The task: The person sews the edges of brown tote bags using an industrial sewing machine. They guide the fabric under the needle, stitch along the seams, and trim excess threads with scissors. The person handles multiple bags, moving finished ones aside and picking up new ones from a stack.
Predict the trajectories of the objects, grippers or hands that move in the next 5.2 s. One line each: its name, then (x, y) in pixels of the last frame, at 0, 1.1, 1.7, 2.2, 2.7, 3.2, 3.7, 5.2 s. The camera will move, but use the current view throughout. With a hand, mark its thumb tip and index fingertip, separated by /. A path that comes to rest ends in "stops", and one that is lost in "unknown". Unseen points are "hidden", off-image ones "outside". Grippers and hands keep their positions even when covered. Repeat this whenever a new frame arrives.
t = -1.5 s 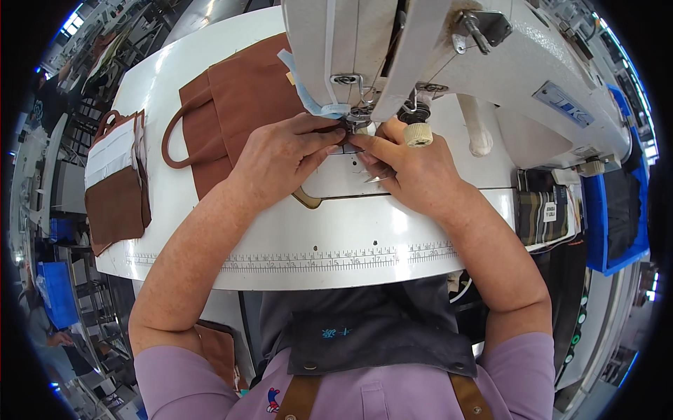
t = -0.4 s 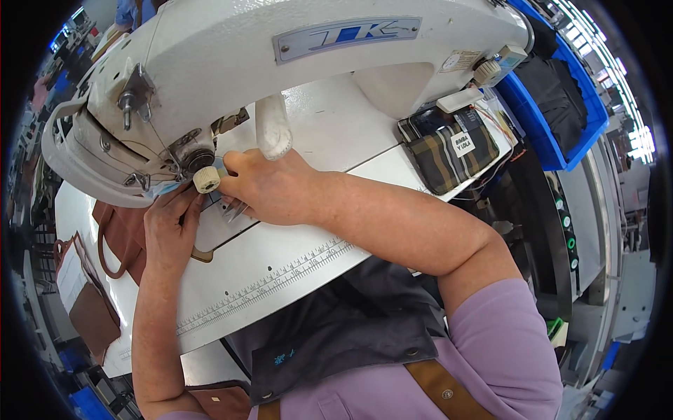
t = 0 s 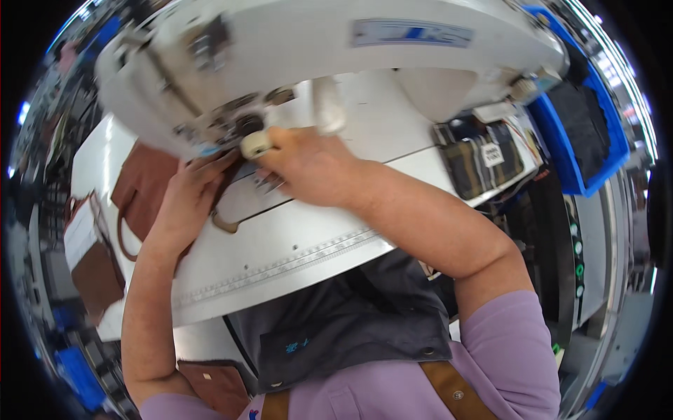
brown tote bag panel with handle: (156, 191) (215, 231) (208, 227) (207, 226) (210, 222) (204, 198) (202, 198) (191, 180)
metal thread snips: (268, 182) (295, 177) (298, 174) (282, 198) (281, 188) (290, 176) (307, 214) (296, 192)
left hand: (216, 178)/(231, 153) (260, 193)/(247, 152) (262, 211)/(248, 215) (260, 229)/(260, 205) (260, 225)/(260, 196) (255, 184)/(250, 159) (247, 201)/(258, 179) (243, 171)/(244, 152)
right hand: (271, 175)/(267, 161) (285, 172)/(272, 157) (293, 188)/(290, 172) (288, 197)/(291, 190) (289, 191)/(294, 182) (289, 184)/(289, 167) (289, 211)/(285, 195) (283, 184)/(275, 160)

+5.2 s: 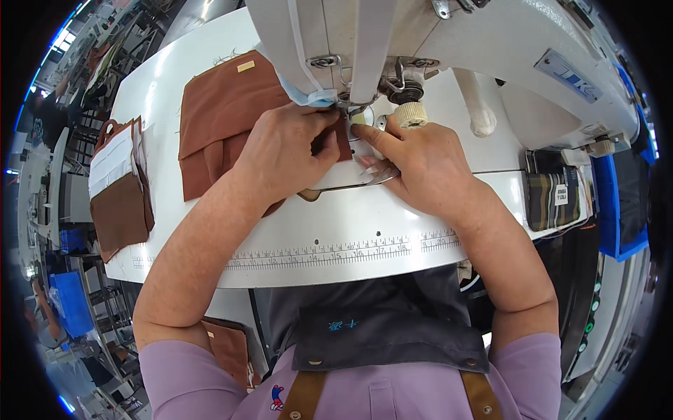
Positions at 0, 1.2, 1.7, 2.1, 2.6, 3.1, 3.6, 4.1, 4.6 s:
brown tote bag panel with handle: (252, 131) (227, 138) (249, 220) (237, 227) (168, 337) (177, 338) (212, 361) (221, 350) (221, 350)
metal thread snips: (380, 173) (382, 166) (404, 147) (418, 128) (431, 109) (437, 103) (434, 117) (425, 140) (402, 178)
left hand: (327, 135)/(331, 115) (306, 157)/(305, 118) (157, 286)/(150, 275) (174, 291)/(187, 283) (151, 372)/(157, 362) (187, 372)/(183, 366) (191, 349)/(188, 349) (155, 137)/(123, 135) (108, 133)/(123, 129)
right hand: (369, 161)/(365, 134) (371, 155)/(365, 140) (393, 143)/(376, 125) (402, 128)/(385, 113) (414, 108)/(398, 93) (418, 103)/(401, 90) (416, 113)/(399, 98) (405, 134)/(390, 121) (374, 167)/(352, 155)

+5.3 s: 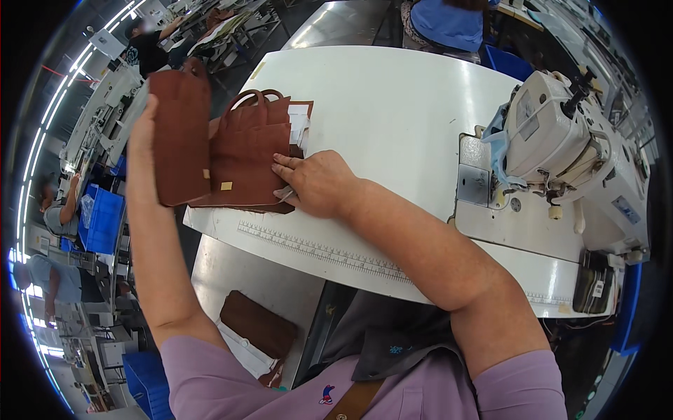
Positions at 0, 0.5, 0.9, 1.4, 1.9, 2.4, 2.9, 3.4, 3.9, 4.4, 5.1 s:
brown tote bag panel with handle: (181, 136) (296, 187) (367, 213) (402, 225) (412, 226) (404, 234) (405, 234) (403, 234) (401, 235) (403, 235) (418, 218)
metal thread snips: (287, 194) (419, 248) (514, 286) (503, 293) (500, 280) (487, 217) (490, 222) (488, 221) (483, 222) (485, 223) (492, 201)
left hand: (154, 96)/(183, 98) (174, 148)/(216, 130) (307, 167)/(304, 151) (427, 201)/(428, 176) (454, 224)/(454, 204) (456, 225)/(455, 218) (453, 227)/(454, 218) (453, 224)/(452, 218) (456, 223)/(455, 214) (442, 238)/(459, 223) (467, 211)/(476, 194)
right hand: (279, 195)/(278, 169) (389, 221)/(380, 204) (512, 282)/(518, 253) (506, 291)/(517, 261) (498, 272)/(504, 252) (489, 226)/(492, 213) (489, 235)/(485, 223) (493, 238)/(490, 229) (488, 232)/(487, 225) (488, 233)/(488, 225) (496, 208)/(500, 200)

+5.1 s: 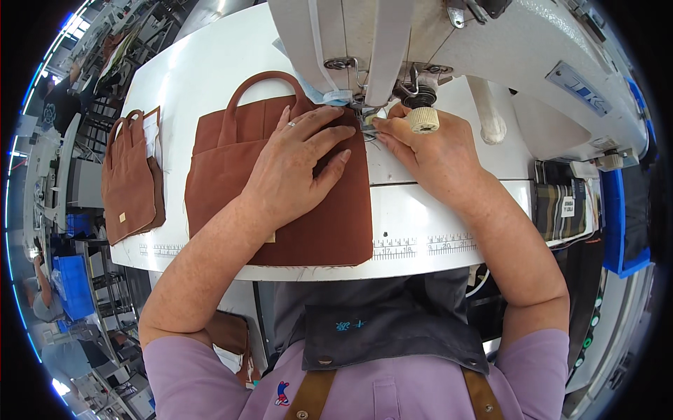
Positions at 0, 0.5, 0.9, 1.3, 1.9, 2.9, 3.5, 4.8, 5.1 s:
brown tote bag panel with handle: (279, 184) (278, 171) (279, 168) (277, 166) (278, 163) (272, 159) (274, 158) stops
metal thread snips: (374, 132) (382, 122) (384, 122) (393, 122) (393, 130) (397, 159) (405, 155) (365, 141) (365, 143)
left hand: (340, 155)/(347, 131) (341, 141)/(348, 118) (341, 138)/(346, 115) (342, 139)/(348, 116) (341, 139)/(340, 116) (333, 138)/(340, 118) (335, 131)/(335, 114) (323, 157)/(317, 157) (339, 164)/(333, 157)
right hand: (383, 140)/(386, 128) (380, 127)/(384, 115) (380, 124)/(388, 112) (384, 127)/(393, 111) (382, 138)/(405, 121) (402, 154)/(388, 129) (401, 150)/(392, 131) (392, 149)/(384, 140) (393, 151)/(387, 142)

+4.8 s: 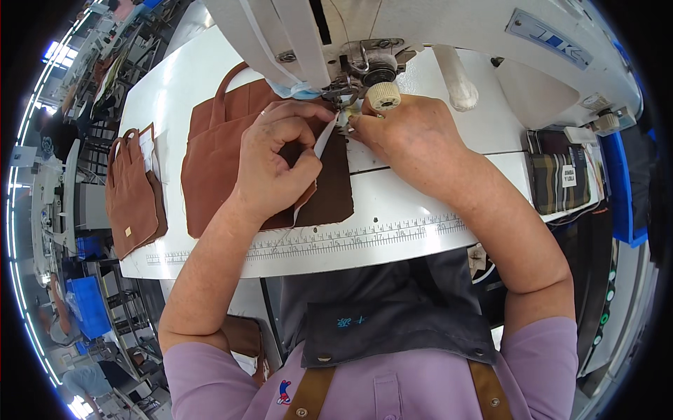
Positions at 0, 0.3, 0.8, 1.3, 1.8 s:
metal thread snips: (349, 131) (349, 133) (355, 131) (354, 130) (379, 168)
left hand: (308, 151)/(302, 151) (324, 156)/(317, 150) (334, 169)/(338, 134) (337, 180)/(339, 130) (341, 187)/(338, 133)
right hand: (377, 135)/(368, 128) (379, 137)/(371, 129) (382, 139)/(378, 132) (377, 137)/(378, 130) (379, 159)/(359, 139)

